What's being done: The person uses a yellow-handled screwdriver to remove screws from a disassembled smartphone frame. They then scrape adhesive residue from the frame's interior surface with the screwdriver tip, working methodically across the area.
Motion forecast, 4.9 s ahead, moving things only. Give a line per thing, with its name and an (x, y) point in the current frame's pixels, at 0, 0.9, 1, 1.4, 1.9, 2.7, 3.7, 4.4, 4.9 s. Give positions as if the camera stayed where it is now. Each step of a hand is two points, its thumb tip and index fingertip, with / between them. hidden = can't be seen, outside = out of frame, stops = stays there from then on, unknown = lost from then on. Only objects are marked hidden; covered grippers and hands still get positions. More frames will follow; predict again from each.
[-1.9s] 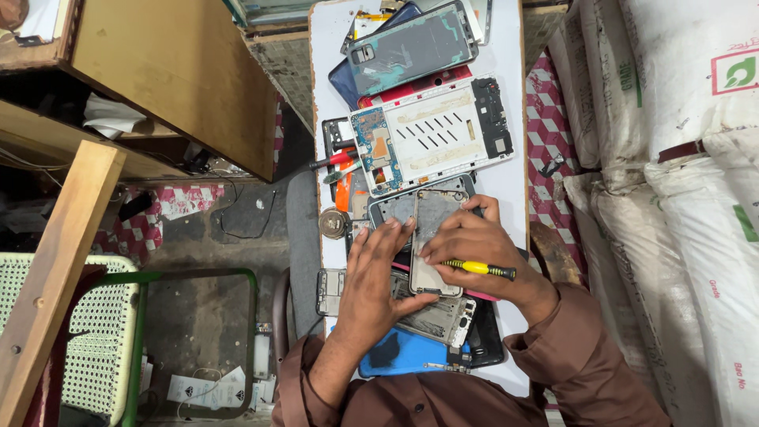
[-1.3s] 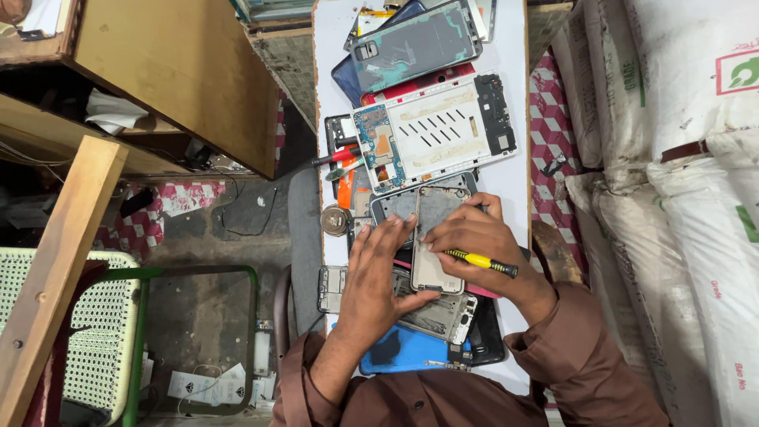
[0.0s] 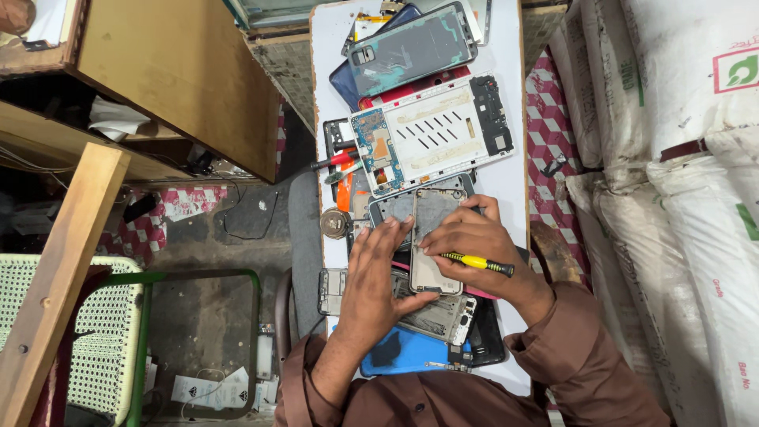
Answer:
yellow and black screwdriver: (473, 261) (473, 266) (473, 263) (472, 265) (472, 264) (472, 265) (466, 277) stops
left hand: (435, 298)/(400, 225) (433, 298)/(400, 226) (435, 297)/(398, 225) (434, 297)/(401, 223) (434, 297)/(403, 225) (432, 299)/(399, 226) (433, 298)/(412, 231) stops

